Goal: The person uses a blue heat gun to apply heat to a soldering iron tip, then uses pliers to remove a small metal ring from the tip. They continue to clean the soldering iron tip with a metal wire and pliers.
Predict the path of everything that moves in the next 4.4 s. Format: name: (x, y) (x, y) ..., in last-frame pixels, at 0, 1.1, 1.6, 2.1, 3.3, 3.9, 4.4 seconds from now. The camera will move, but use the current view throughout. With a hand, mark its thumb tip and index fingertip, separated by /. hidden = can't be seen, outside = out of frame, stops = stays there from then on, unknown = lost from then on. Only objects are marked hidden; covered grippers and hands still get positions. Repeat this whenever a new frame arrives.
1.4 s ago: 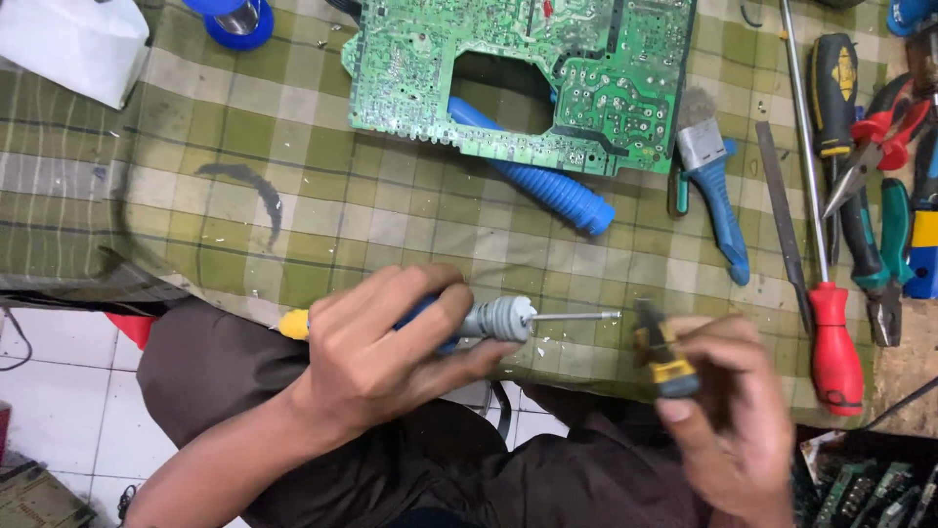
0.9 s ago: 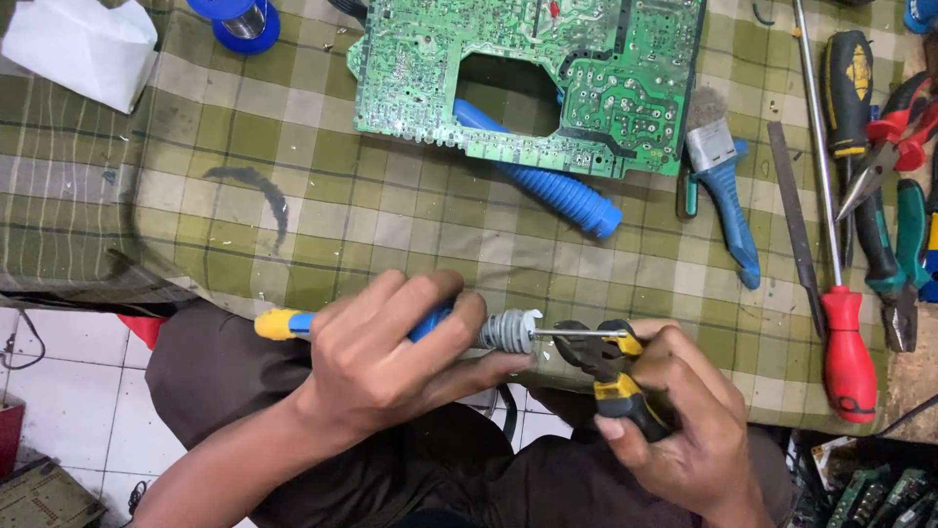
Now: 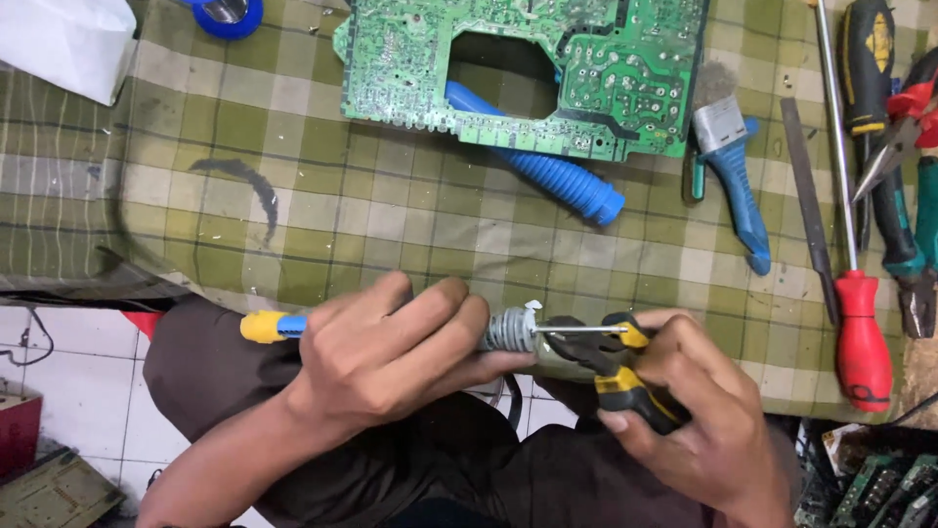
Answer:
blue and yellow tool with gray ribbed collar and metal rod: (432, 327) (437, 322) (437, 321) (456, 330) (442, 347) stops
yellow and black cutting pliers: (616, 364) (612, 363) (607, 363) (618, 362) (639, 344) (621, 369) (613, 372)
left hand: (536, 344)/(478, 310) (539, 342)/(477, 309) (530, 339)/(473, 315) (536, 355)/(483, 322) (533, 378)/(478, 337) (529, 406)/(478, 341) (528, 401)/(475, 341)
right hand: (611, 408)/(632, 381) (609, 408)/(632, 383) (603, 410)/(612, 384) (615, 406)/(634, 374) (623, 388)/(652, 359) (613, 417)/(639, 387) (605, 422)/(627, 388)

